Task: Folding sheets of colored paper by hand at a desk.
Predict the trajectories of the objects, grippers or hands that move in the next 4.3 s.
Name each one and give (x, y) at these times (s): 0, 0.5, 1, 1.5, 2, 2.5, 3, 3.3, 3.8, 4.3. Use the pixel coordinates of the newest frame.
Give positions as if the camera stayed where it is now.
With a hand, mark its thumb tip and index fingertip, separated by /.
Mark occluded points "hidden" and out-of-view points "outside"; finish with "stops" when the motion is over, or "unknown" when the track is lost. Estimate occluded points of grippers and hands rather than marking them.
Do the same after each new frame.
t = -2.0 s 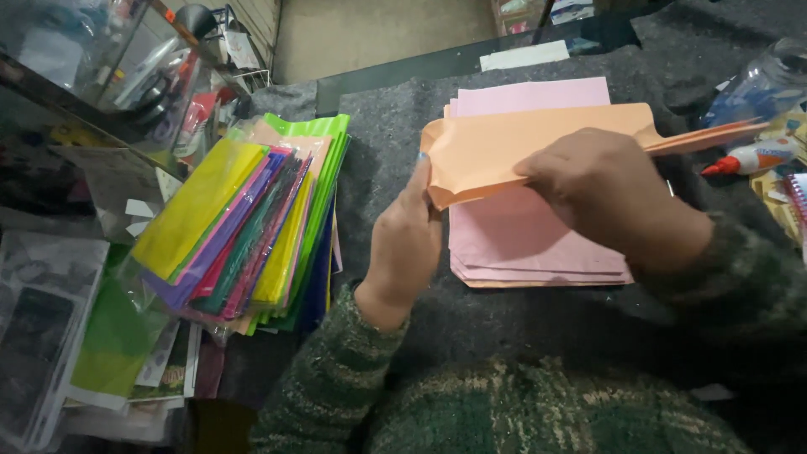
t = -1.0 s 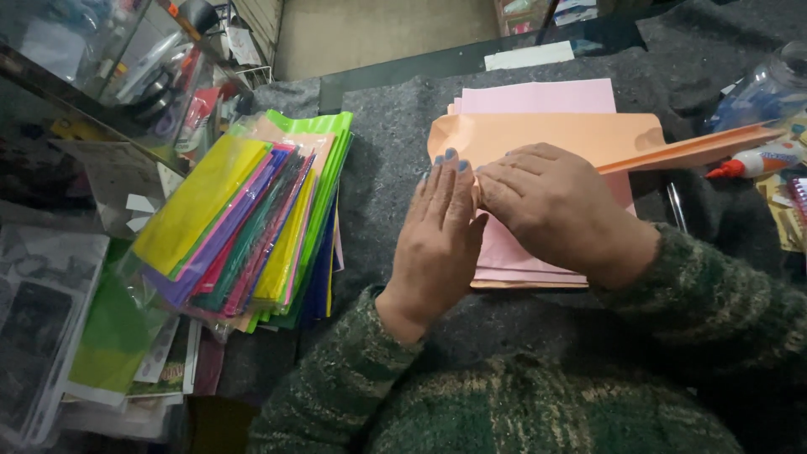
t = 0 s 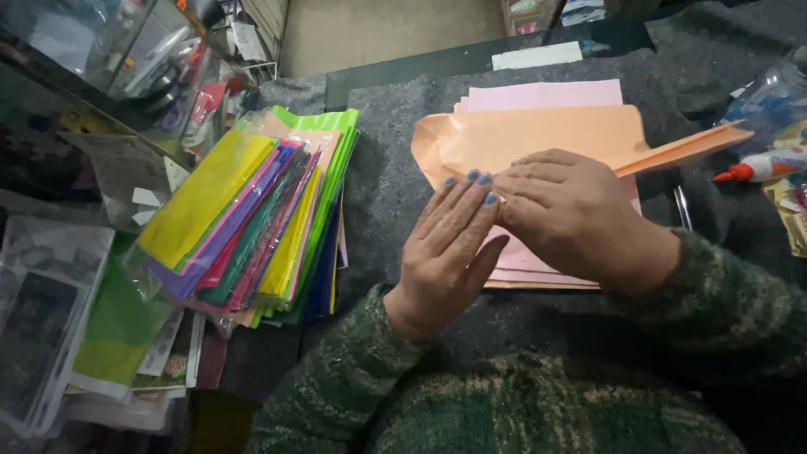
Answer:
peach paper envelope: (549, 139) (542, 142) (514, 143) (535, 158) (523, 137) (519, 135) (528, 170) (534, 175) (536, 158) (512, 152)
left hand: (500, 236)/(491, 198) (487, 228)/(487, 196) (391, 213)/(388, 162) (405, 180)/(411, 176) (416, 184)/(413, 191) (421, 188)/(422, 196) (394, 168)/(398, 157) (396, 167)/(390, 132) (382, 169)/(381, 168) (393, 180)/(392, 171)
right hand: (503, 211)/(488, 197) (499, 213)/(491, 200) (512, 213)/(487, 201) (594, 209)/(594, 209) (627, 224)/(603, 190) (616, 199)/(604, 194) (672, 169)/(662, 172) (684, 155)/(673, 163) (675, 130)/(652, 120) (685, 123)/(664, 111)

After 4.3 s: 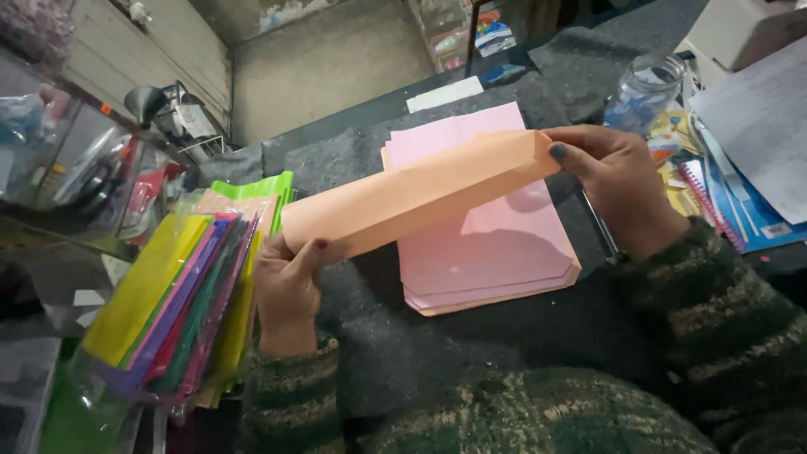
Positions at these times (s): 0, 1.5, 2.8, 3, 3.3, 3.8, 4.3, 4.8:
peach paper envelope: (422, 195) (431, 223) (423, 252) (422, 251) (423, 254) (421, 257) (418, 256) (422, 263)
left hand: (320, 240)/(320, 231) (328, 270)/(343, 254) (330, 261)/(347, 250) (337, 254)/(354, 244) stops
right hand: (558, 147)/(543, 139) (553, 146)/(560, 150) (551, 160)/(543, 160) (551, 182)/(536, 153) (545, 192)/(536, 148) (546, 198)/(535, 148) (550, 209)/(538, 153) (559, 200)/(543, 172)

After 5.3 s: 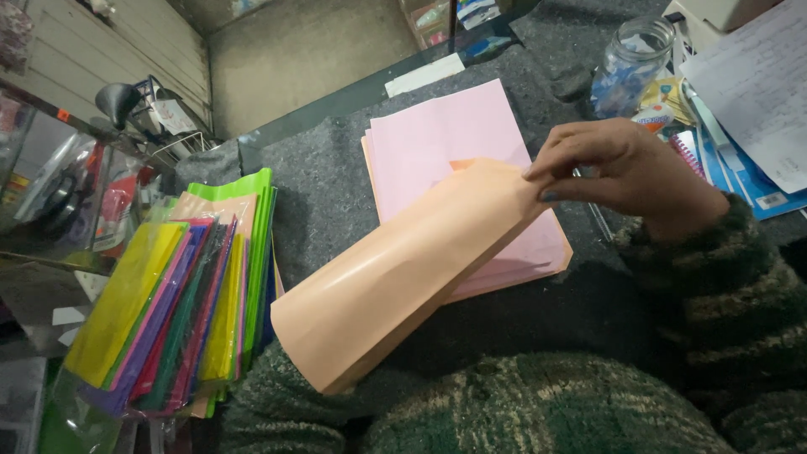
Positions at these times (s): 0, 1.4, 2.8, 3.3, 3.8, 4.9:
peach paper envelope: (406, 267) (412, 273) (425, 210) (468, 188) (456, 201) (433, 233)
left hand: (320, 250)/(344, 244) (313, 253)/(341, 250) (289, 283)/(277, 255) (296, 280)/(293, 251) (295, 274)/(297, 264) (272, 258)/(267, 249)
right hand: (548, 194)/(527, 178) (560, 195)/(545, 189) unknown

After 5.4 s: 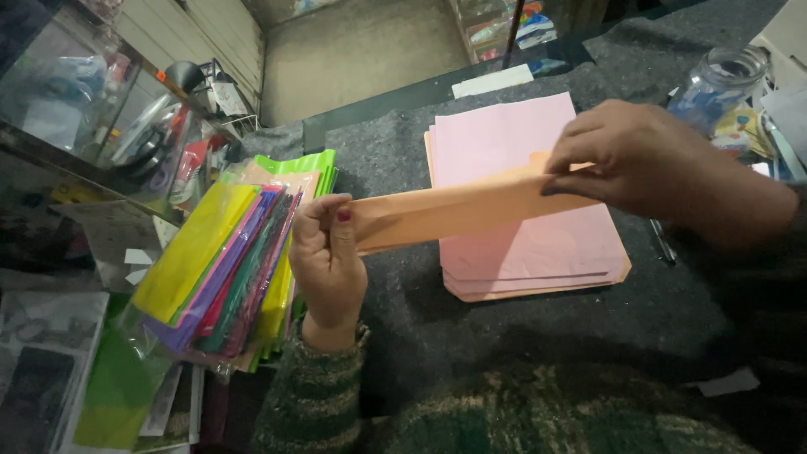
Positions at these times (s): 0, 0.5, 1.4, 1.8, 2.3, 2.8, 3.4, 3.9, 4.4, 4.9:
peach paper envelope: (492, 204) (493, 202) (478, 212) (467, 200) (469, 194) (474, 191) (481, 179) (464, 183) (462, 197) (478, 202)
left hand: (344, 211)/(345, 203) (386, 223)/(351, 205) (339, 219)/(330, 221) (320, 211)/(311, 208) (316, 209)/(322, 211) (291, 205)/(311, 190) (338, 220)/(340, 224) (315, 219)/(317, 218) (305, 216)/(308, 213) (315, 211)/(322, 210)
right hand: (549, 194)/(550, 180) (422, 212)/(436, 197) (627, 145)/(624, 136) (657, 160)/(657, 132) (629, 146)/(631, 128) (637, 143)/(638, 135) (648, 140)/(644, 131) (641, 153)/(630, 136) (629, 181)/(640, 78) (611, 178)/(608, 121)

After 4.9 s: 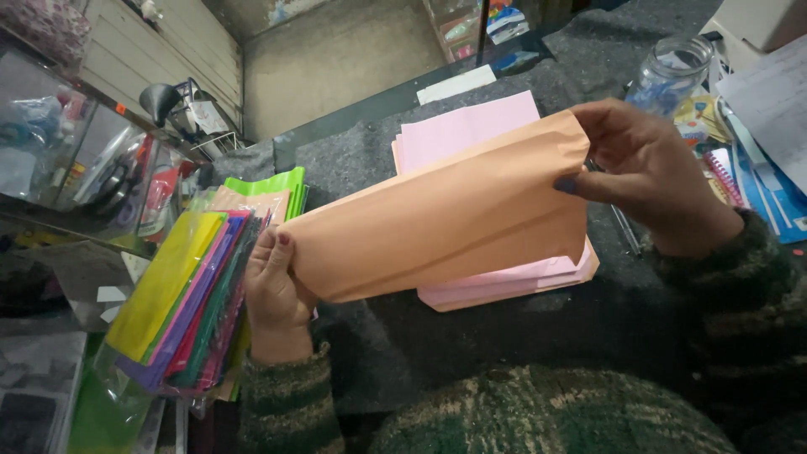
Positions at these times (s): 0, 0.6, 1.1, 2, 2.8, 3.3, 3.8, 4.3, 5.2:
peach paper envelope: (439, 214) (462, 207) (466, 201) (460, 212) (451, 229) (446, 238) (447, 238) (457, 255) (469, 217)
left hand: (281, 235)/(287, 233) (296, 278)/(322, 241) (322, 279)/(337, 234) (341, 272)/(356, 244) (348, 267)/(365, 244) (351, 265)/(369, 245) (350, 264)/(368, 247) (351, 235)/(371, 221) (305, 268)/(295, 232)
right hand: (562, 183)/(555, 126) (588, 152)/(580, 95) (607, 125)/(595, 76) (594, 122)/(574, 70) (572, 131)/(551, 92) (565, 137)/(543, 107) (589, 109)/(565, 69) (576, 148)/(562, 135) unknown

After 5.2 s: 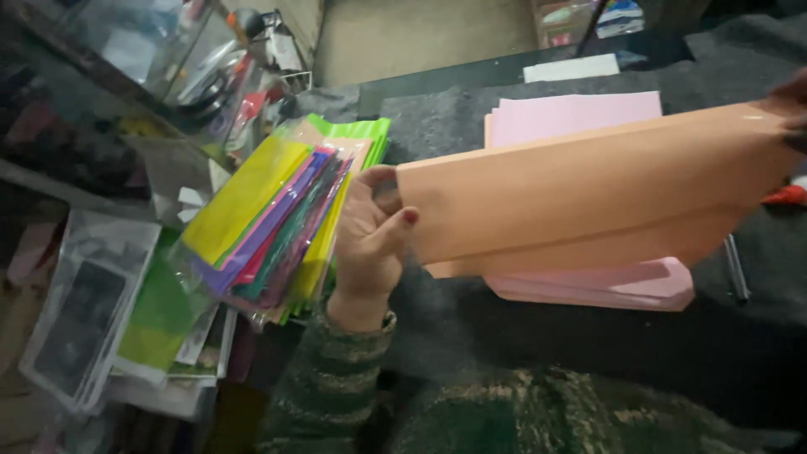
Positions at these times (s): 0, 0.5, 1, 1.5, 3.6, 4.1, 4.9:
peach paper envelope: (593, 195) (583, 197) (583, 203) (583, 199) (584, 209) (591, 223) (551, 233)
left hand: (402, 207)/(393, 169) (420, 225)/(415, 190) (409, 220)/(410, 210) (408, 220)/(401, 214) (392, 221)/(385, 215) (392, 219)/(386, 214) (383, 212)/(377, 210)

